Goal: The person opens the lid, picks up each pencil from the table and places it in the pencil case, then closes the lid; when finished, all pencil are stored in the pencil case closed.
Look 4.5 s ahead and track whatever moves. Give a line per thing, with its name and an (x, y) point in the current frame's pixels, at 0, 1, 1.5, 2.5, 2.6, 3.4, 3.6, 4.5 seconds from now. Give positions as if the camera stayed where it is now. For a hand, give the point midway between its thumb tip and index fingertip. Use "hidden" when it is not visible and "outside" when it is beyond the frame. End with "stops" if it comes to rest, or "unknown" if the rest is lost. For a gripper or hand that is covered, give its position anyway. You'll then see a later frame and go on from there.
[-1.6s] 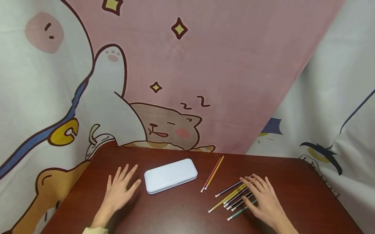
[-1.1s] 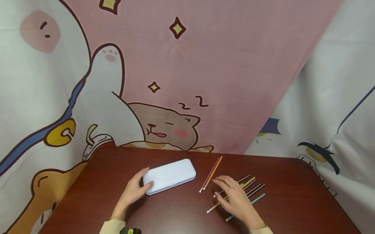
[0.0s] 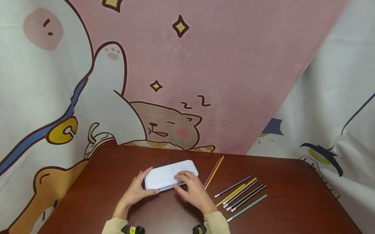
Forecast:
right hand: (178, 183) (179, 179) (178, 179) (193, 176) (195, 175) (198, 167) (199, 167) (202, 158)

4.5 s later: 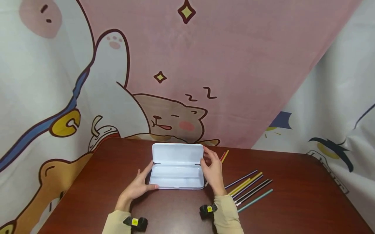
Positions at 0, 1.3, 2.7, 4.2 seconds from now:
right hand: (207, 153) (207, 161) (245, 173) (267, 195)

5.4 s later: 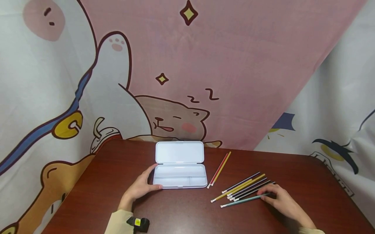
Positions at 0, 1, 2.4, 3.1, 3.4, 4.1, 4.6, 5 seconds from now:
teal pencil: (246, 200) (230, 192) (196, 174) (184, 173) (182, 175) hidden hidden hidden
right hand: (263, 196) (249, 189) (213, 174) (201, 173) (198, 172) (206, 174) (223, 176) (233, 178)

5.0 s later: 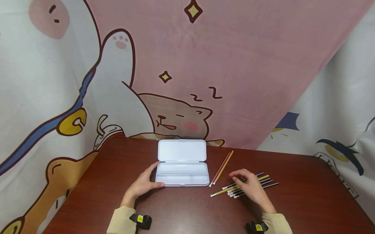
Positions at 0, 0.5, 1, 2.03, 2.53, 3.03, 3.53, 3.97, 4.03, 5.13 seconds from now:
black pencil: (265, 187) (265, 187) (265, 187) (255, 190) (256, 192) (248, 193) (243, 192) (239, 187) (238, 186) (223, 174)
right hand: (236, 177) (248, 180) (260, 182) (271, 185) (268, 189) (261, 191) (256, 190) (252, 187) (252, 186) (236, 175)

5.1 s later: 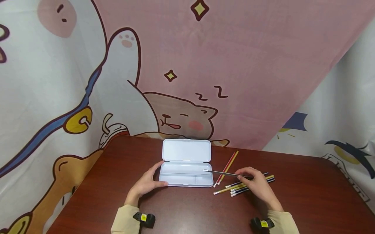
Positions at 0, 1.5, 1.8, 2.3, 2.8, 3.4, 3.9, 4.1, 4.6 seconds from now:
black pencil: (229, 174) (189, 168) (188, 172) (187, 172) (186, 171) (187, 167) stops
right hand: (241, 176) (203, 169) (201, 171) (201, 171) (201, 171) (215, 171) (233, 175) (240, 176) (256, 180)

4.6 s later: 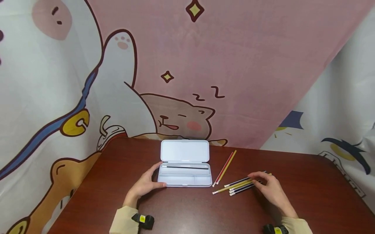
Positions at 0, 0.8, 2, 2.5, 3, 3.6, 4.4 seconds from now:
black pencil: (250, 188) (250, 187) (246, 190) (241, 189) (235, 185) (218, 179) (197, 175)
right hand: (255, 179) (265, 183) (262, 190) (257, 189) (251, 185) (237, 180) (217, 174)

